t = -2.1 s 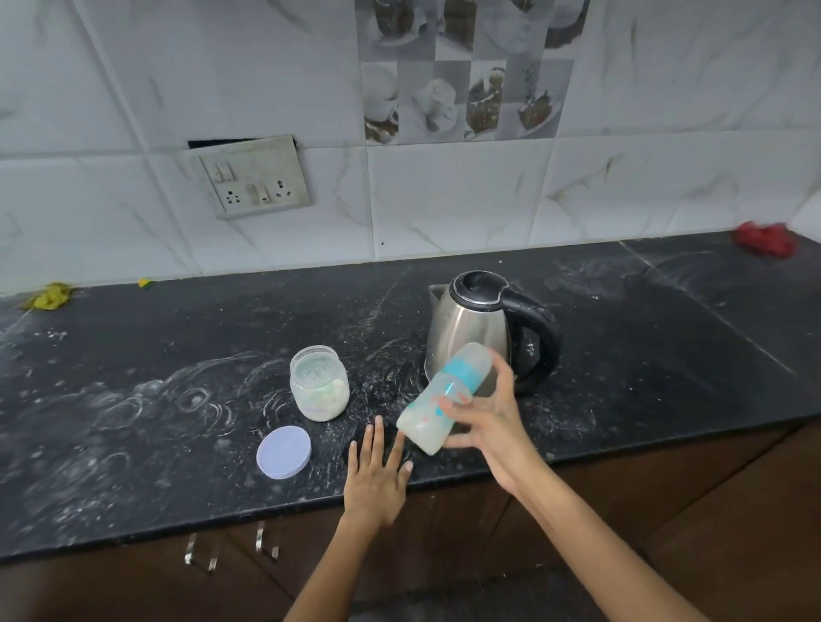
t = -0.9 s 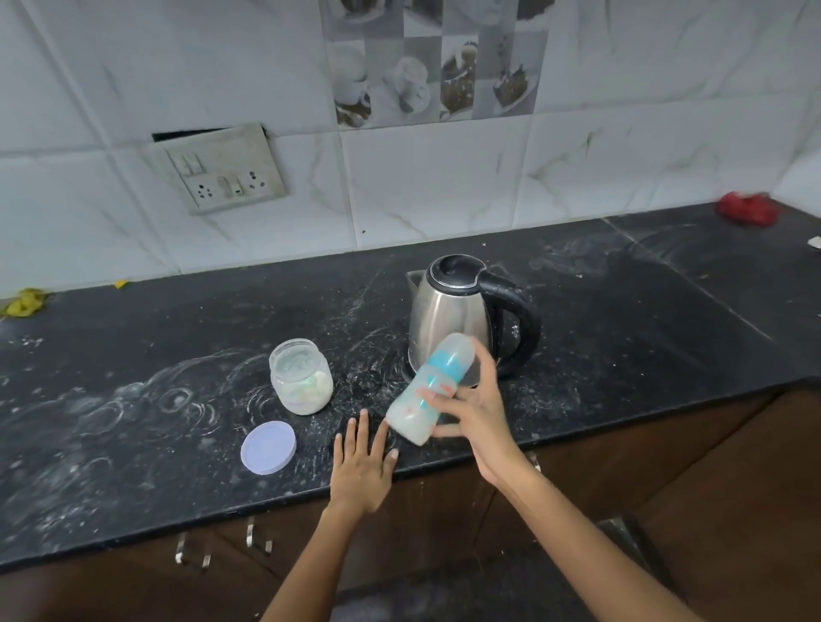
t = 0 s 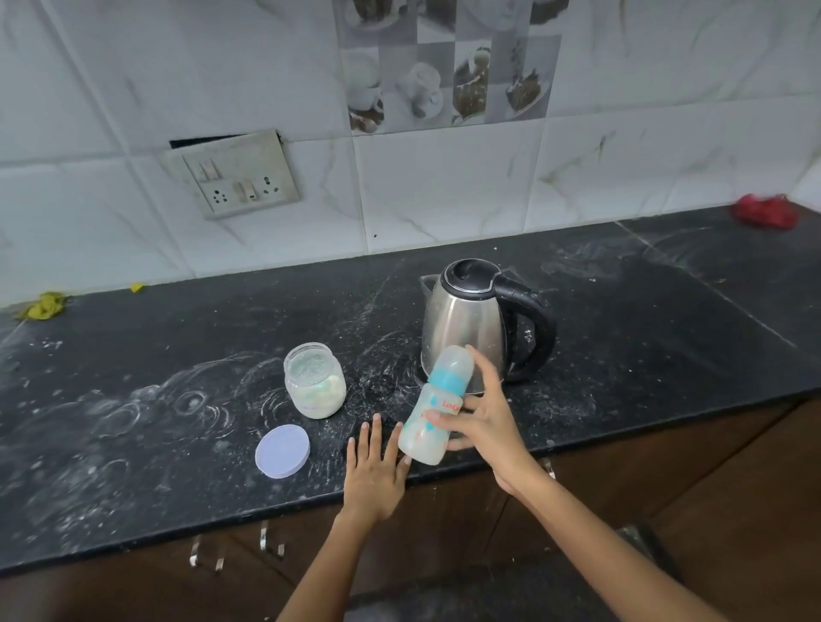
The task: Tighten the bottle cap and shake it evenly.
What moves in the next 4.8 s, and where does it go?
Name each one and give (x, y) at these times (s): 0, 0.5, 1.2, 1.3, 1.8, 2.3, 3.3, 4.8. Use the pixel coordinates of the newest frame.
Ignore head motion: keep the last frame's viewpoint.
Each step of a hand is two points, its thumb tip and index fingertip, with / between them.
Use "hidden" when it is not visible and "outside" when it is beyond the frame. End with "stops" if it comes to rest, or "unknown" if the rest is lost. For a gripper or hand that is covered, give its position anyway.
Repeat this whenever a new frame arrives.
baby bottle with blue collar: (436, 405) (446, 401) (439, 407) (441, 395) (466, 386) (451, 400) (462, 377) (459, 379)
left hand: (404, 444)/(389, 436) (404, 446)/(391, 436) (401, 445)/(393, 451) (408, 443)/(394, 433) (406, 444)/(396, 433) (403, 446)/(393, 444) (399, 448)/(389, 440) (404, 452)/(395, 453)
right hand: (429, 413)/(465, 347) (439, 410)/(477, 353) (431, 421)/(460, 353) (442, 407)/(465, 341) (457, 371)/(444, 372) (439, 423)/(480, 343) (448, 401)/(490, 336) (445, 396)/(492, 335)

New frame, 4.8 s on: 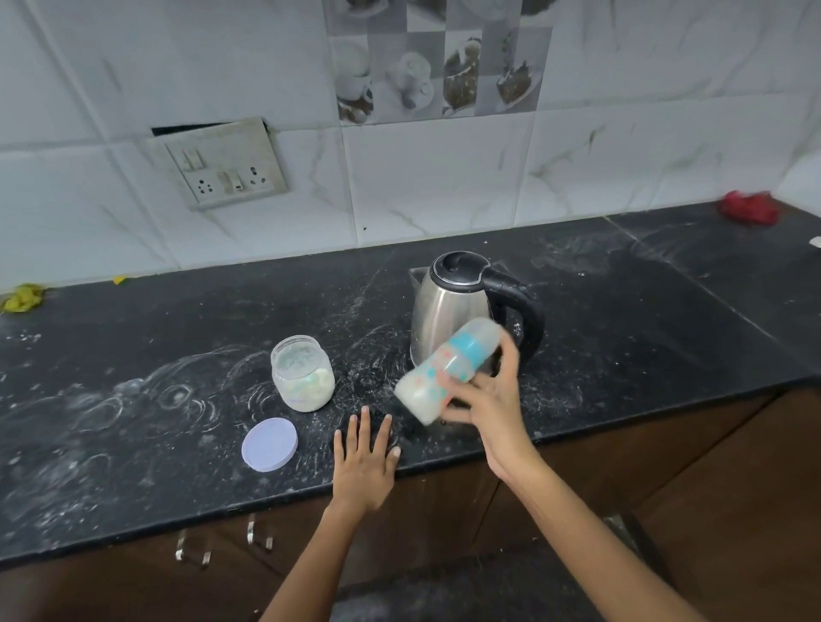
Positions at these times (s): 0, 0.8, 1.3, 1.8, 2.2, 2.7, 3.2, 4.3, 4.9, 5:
baby bottle with blue collar: (448, 371) (451, 364) (459, 374) (446, 377) (430, 391) (441, 374) (462, 360) (473, 351) (472, 377) (472, 379)
left hand: (393, 445)/(385, 446) (398, 444)/(384, 409) (394, 447)/(384, 409) (393, 449)/(383, 409) (400, 441)/(384, 419) (393, 448)/(381, 452) (400, 440)/(381, 417) (398, 442)/(385, 410) stops
right hand: (434, 388)/(481, 327) (461, 369)/(452, 318) (449, 376)/(443, 360) (432, 387)/(482, 326) (421, 406)/(468, 339) (428, 392)/(479, 333) (444, 373)/(495, 325) (456, 359)/(505, 317) (480, 349)/(440, 352) (464, 352)/(443, 357)

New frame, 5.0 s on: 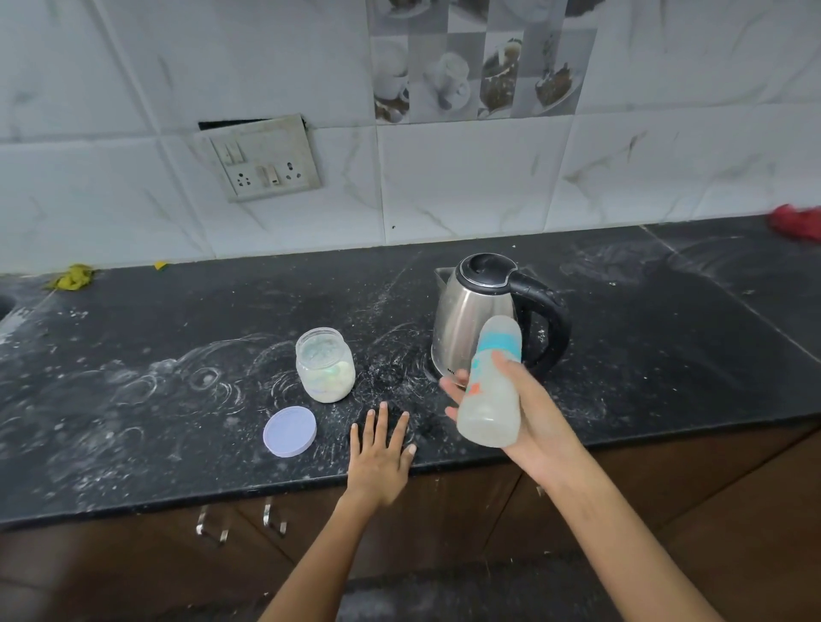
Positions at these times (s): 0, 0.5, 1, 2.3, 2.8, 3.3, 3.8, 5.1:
baby bottle with blue collar: (493, 382) (474, 366) (476, 367) (446, 394) (425, 412) (438, 395) (474, 359) (434, 405)
left hand: (411, 444)/(402, 408) (415, 435)/(400, 415) (407, 442)/(397, 443) (405, 443)/(397, 418) (405, 460)/(398, 419) (405, 440)/(392, 430) (415, 439)/(401, 416) (404, 451)/(397, 442)
right hand: (485, 354)/(465, 358) (456, 382)/(509, 318) (455, 379)/(507, 330) (440, 395)/(480, 345) (423, 408)/(456, 350) (442, 389)/(477, 344) (472, 358)/(509, 325) (432, 404)/(472, 343)

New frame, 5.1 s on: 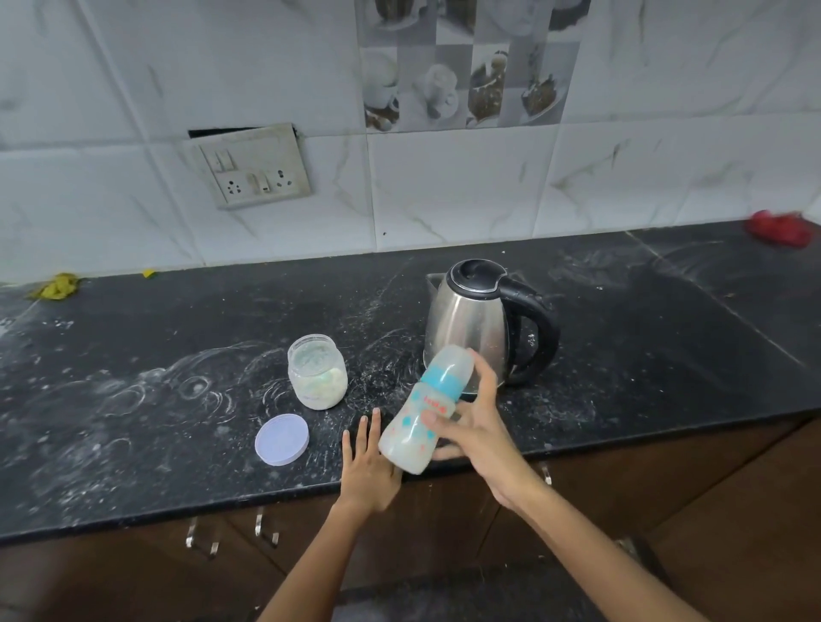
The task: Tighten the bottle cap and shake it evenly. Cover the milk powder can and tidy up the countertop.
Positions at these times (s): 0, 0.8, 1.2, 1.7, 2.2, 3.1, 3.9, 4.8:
round lavender lid: (281, 439) (281, 439) (281, 439) (283, 439) (301, 404) (307, 352) stops
left hand: (398, 457)/(391, 448) (399, 440)/(387, 433) (400, 448)/(391, 411) (309, 455)/(266, 419) (320, 419)/(289, 385) (328, 374)/(299, 348) (329, 376)/(300, 347) (329, 376)/(300, 332)
right hand: (425, 408)/(464, 347) (410, 423)/(433, 374) (422, 436)/(446, 399) (326, 447)/(325, 427) (319, 381)/(302, 391) (304, 383)/(286, 346) (290, 364)/(322, 334) (413, 407)/(404, 374)

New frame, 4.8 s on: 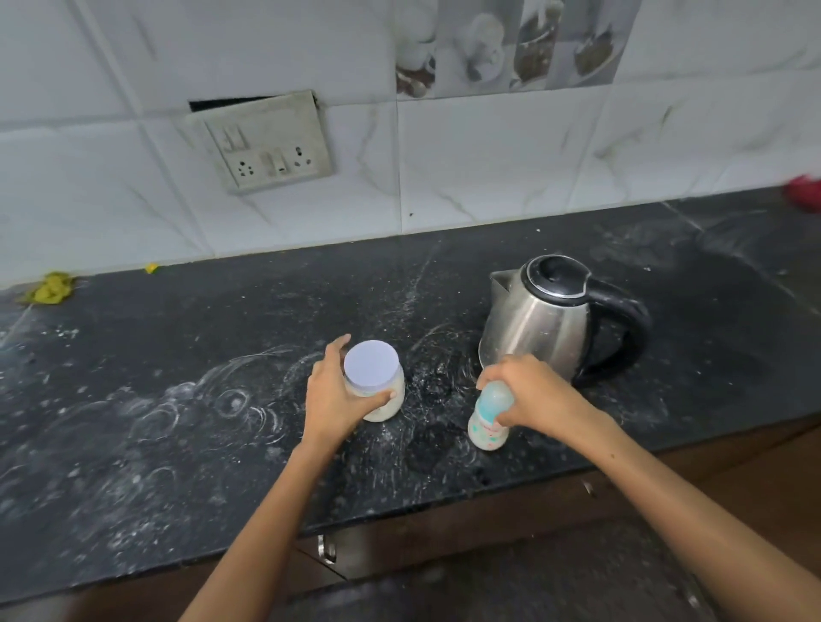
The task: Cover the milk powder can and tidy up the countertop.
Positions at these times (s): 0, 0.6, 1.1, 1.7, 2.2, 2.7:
baby bottle with blue collar: (491, 415) (440, 367) (440, 370) (442, 365) (448, 373) (448, 373)
left hand: (393, 392)/(352, 343) (381, 389)/(358, 339) (378, 392)/(366, 339) (396, 385)/(372, 334) (414, 374)/(394, 321) (548, 294)/(508, 251)
right hand: (495, 427)/(477, 388) (439, 367)/(429, 332) (461, 365)/(426, 349) (439, 362)/(435, 328) (455, 362)/(453, 317) (547, 353)/(591, 312)

